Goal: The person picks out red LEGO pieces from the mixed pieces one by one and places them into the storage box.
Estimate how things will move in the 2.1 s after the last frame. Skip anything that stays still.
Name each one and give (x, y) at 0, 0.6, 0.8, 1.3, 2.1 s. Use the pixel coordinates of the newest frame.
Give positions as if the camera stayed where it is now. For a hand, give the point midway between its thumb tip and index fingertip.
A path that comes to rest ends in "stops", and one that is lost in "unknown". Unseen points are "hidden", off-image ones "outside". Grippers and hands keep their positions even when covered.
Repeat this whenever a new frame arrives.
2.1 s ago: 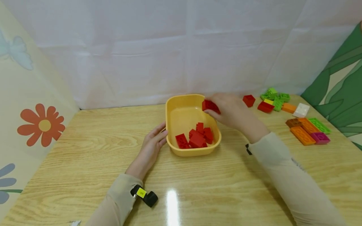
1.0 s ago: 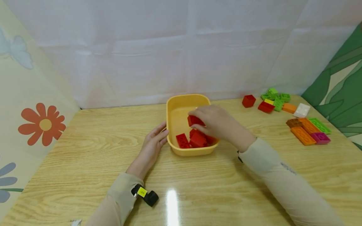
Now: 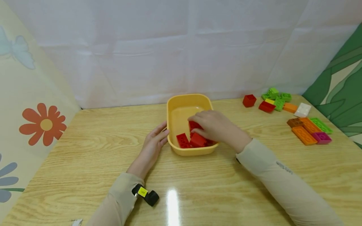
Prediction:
right hand: (199, 126) (199, 125) (200, 124) (204, 120) (223, 106)

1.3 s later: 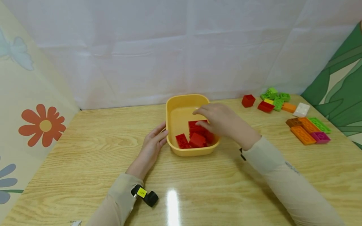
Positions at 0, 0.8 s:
right hand: (203, 121) (222, 106)

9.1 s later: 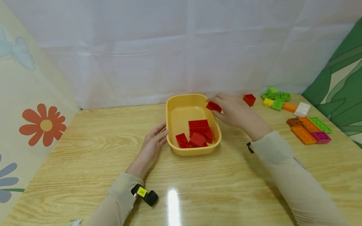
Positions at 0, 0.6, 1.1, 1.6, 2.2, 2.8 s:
red rectangular LEGO brick: (214, 107) (208, 114) (205, 115) (204, 115) (196, 114) (196, 114)
right hand: (217, 108) (212, 114) (210, 115) (207, 115) (208, 116) (215, 108)

